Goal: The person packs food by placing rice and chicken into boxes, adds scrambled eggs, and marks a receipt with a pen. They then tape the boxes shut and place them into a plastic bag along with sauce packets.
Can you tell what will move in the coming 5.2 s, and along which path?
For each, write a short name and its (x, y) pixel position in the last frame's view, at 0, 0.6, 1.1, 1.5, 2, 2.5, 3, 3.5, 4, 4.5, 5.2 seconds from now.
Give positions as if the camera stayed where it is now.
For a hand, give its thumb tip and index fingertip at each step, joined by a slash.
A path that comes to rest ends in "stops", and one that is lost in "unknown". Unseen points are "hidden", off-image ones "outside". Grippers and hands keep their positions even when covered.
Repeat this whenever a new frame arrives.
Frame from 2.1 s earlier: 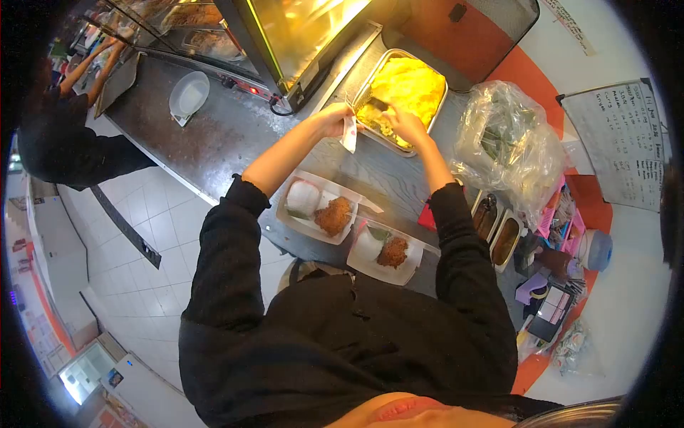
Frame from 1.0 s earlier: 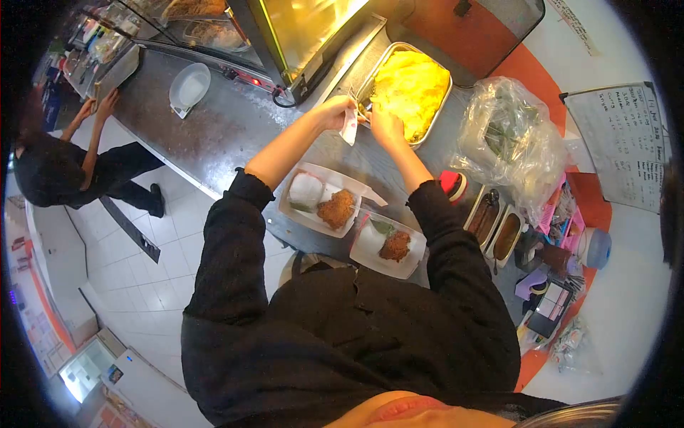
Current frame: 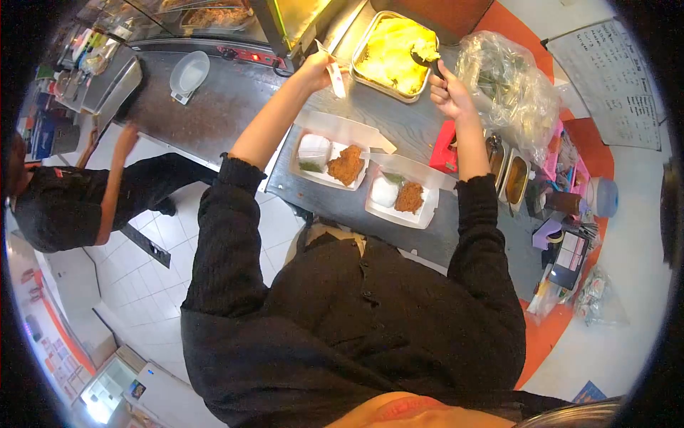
white paper receipt with pink mark: (336, 77) (301, 93) (246, 129) (274, 112) (354, 44) (348, 77) (349, 78) (347, 75) (331, 66) (298, 95) (315, 93)
black serving scoop: (427, 61) (404, 56) (344, 147) (358, 147) (387, 75) (378, 64) (378, 73) (383, 75) (406, 61) (442, 190) (461, 208)
left hand: (336, 57)/(340, 59) (300, 75)/(314, 69) (244, 115)/(258, 98) (270, 96)/(285, 82) (363, 54)/(366, 54) (355, 59)/(356, 58) (354, 56)/(355, 58) (355, 56)/(360, 55) (329, 49)/(341, 49) (299, 75)/(316, 62) (318, 75)/(331, 61)
right hand: (442, 60)/(441, 78) (415, 57)/(411, 68) (345, 162)/(352, 145) (365, 164)/(362, 149) (384, 77)/(387, 75) (380, 69)/(385, 57) (376, 76)/(381, 73) (386, 64)/(388, 72) (418, 64)/(416, 70) (454, 202)/(444, 202) (461, 224)/(459, 216)

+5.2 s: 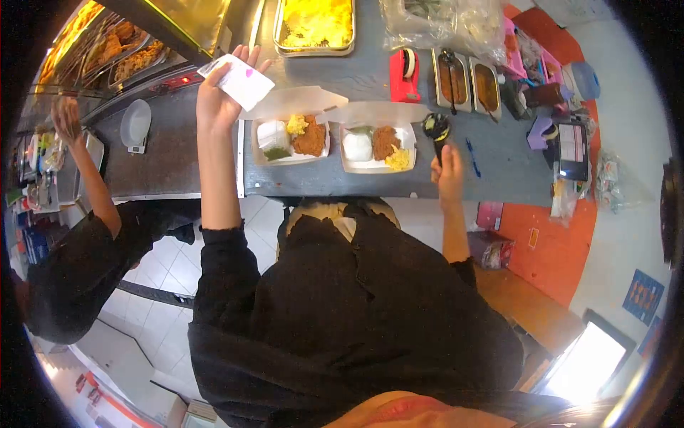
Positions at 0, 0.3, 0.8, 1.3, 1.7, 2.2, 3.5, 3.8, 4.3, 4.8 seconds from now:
white paper receipt with pink mark: (238, 81) (229, 83) (395, 8) (576, 69) (581, 86) (540, 57) (550, 85) (551, 94) (509, 102) (345, 150)
black serving scoop: (437, 132) (348, 23) (303, 35) stops
orange sauce packet: hidden hidden hidden hidden hidden hidden hidden (497, 57) (529, 59) (380, 140)
left hand: (231, 64)/(242, 47) (225, 66)/(231, 49) (402, 28)/outside (572, 98)/(575, 47) (579, 105)/(580, 71) (549, 79)/(530, 38) (554, 111)/(543, 61) (560, 125)/(539, 70) (516, 135)/(485, 78) (334, 184)/(317, 123)
right hand: (442, 146)/(437, 139) (359, 24)/(355, 35) (413, 51)/(398, 61) (568, 119)/(563, 117) (616, 126)/(617, 123) (543, 73)/(546, 78) (504, 51)/(503, 49) (503, 58)/(504, 55) (544, 59)/(542, 58) (398, 133)/(396, 132)

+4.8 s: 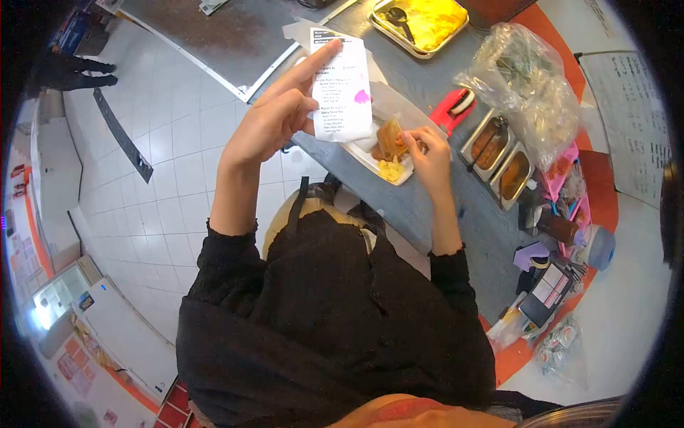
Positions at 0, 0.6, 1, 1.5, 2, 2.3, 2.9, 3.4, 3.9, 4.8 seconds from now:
white paper receipt with pink mark: (341, 86) (221, 60) (208, 65) (231, 84) (446, 233) (465, 227) stops
blue ballpoint pen: (457, 226) (457, 226) (457, 226) (457, 226) (460, 227) (497, 245) (457, 239) (459, 242) (462, 243) (454, 249)
orange sauce packet: (389, 139) (367, 155) (362, 147) stops
reddish-brown sauce packet: hidden hidden (351, 108) (310, 98) stops
left hand: (307, 103)/(337, 50) (218, 80)/(237, 44) (209, 83)/(224, 54) (238, 97)/(244, 69) (432, 234)/(450, 216) (446, 230)/(458, 211) (445, 229)/(457, 202) (449, 229)/(461, 200) unknown
right hand: (407, 137)/(406, 137) (368, 146)/(373, 146) (343, 103)/(346, 95) (321, 90)/(329, 87) (470, 231)/(467, 221) (481, 234)/(485, 232) (448, 227)/(455, 227) (451, 228)/(456, 229) (451, 230)/(457, 230) (446, 236)/(451, 235)

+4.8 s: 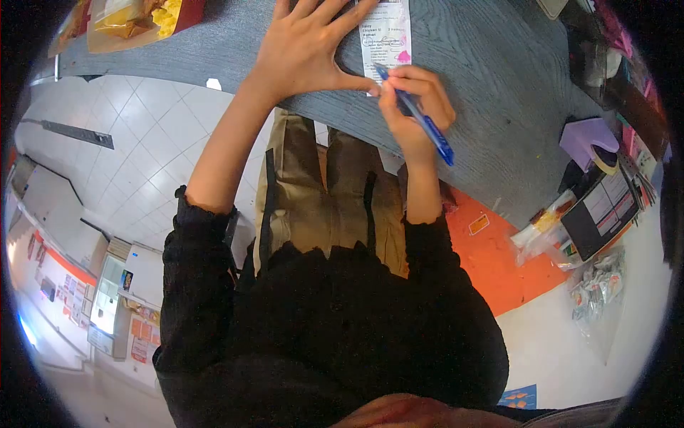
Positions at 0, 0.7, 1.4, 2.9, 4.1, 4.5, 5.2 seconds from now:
white and red cardboard meal box: (141, 18) (141, 18) (141, 18) (99, 60) (91, 56) (134, 42) (111, 36)
blue ballpoint pen: (416, 114) (424, 126) (437, 113) (415, 100) stops
left hand: (374, 87)/outside (375, 93)/outside (373, 91)/outside (64, 107)/(77, 73) (89, 51)/(82, 54) (120, 50)/(126, 49) unknown
right hand: (387, 84)/(398, 81) (399, 87)/(409, 90) (434, 81)/(445, 81) (138, 29)/(178, 6) unknown

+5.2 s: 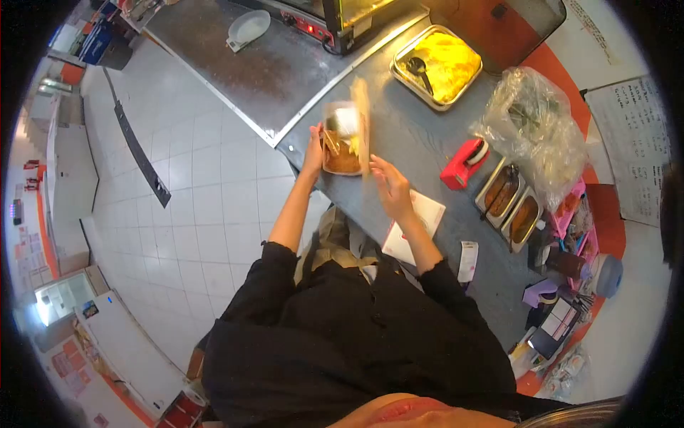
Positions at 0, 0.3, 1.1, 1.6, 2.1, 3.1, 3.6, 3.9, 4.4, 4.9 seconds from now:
white and red cardboard meal box: (345, 138) (351, 131) (353, 134) (357, 138) (362, 141) (359, 140) (359, 145) (377, 165) (383, 176) hidden
white and red cardboard meal box: (415, 228) (415, 228) (415, 228) (415, 228) (415, 228) (415, 228) (415, 228) (415, 228) (420, 222) (409, 190)
left hand: (311, 126)/(318, 121) (324, 141)/(313, 137) (336, 110)/(335, 102) (343, 109)/(343, 106) (356, 116)/(352, 112) (353, 116)/(351, 113) (351, 123)/(347, 114) (360, 149)/(355, 147) (368, 161)/(372, 155) (406, 188)/(404, 179)
right hand: (372, 176)/(376, 158) (361, 126)/(392, 107) (382, 118)/(389, 120) (389, 119)/(404, 124) (466, 172)/(464, 181) (393, 135)/(404, 124) (396, 124)/(402, 114) (366, 136)/(375, 124) (404, 223)/(439, 210) (460, 257)/(476, 253)

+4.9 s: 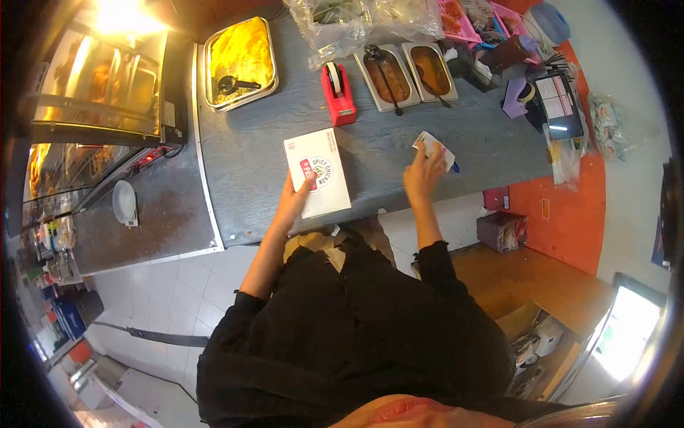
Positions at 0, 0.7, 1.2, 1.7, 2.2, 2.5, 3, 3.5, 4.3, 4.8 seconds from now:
white paper receipt with pink mark: (435, 150) (311, 183) (313, 177) (314, 168) (319, 180) (318, 178) (310, 176) (316, 179) (527, 189) (557, 153)
white and red cardboard meal box: (317, 172) (320, 173) (320, 173) (320, 173) (320, 173) (320, 173) (320, 173) (319, 175) (521, 187) (557, 155)
left hand: (313, 175)/(308, 168) (308, 167)/(304, 155) (314, 169)/(292, 157) (321, 167)/(311, 152) (324, 160)/(312, 138) (319, 169)/(312, 135) (316, 202)/(309, 173) (314, 203)/(307, 170) (509, 188)/(501, 172) (566, 167)/(571, 147)
right hand: (417, 160)/(423, 145) (341, 128)/(349, 110) (350, 117)/(348, 117) (321, 138)/(319, 133) (338, 108)/(350, 100) (345, 103)/(342, 106) (352, 143)/(351, 147) (345, 214)/(364, 205) (520, 189)/(503, 179) (575, 169)/(575, 165)

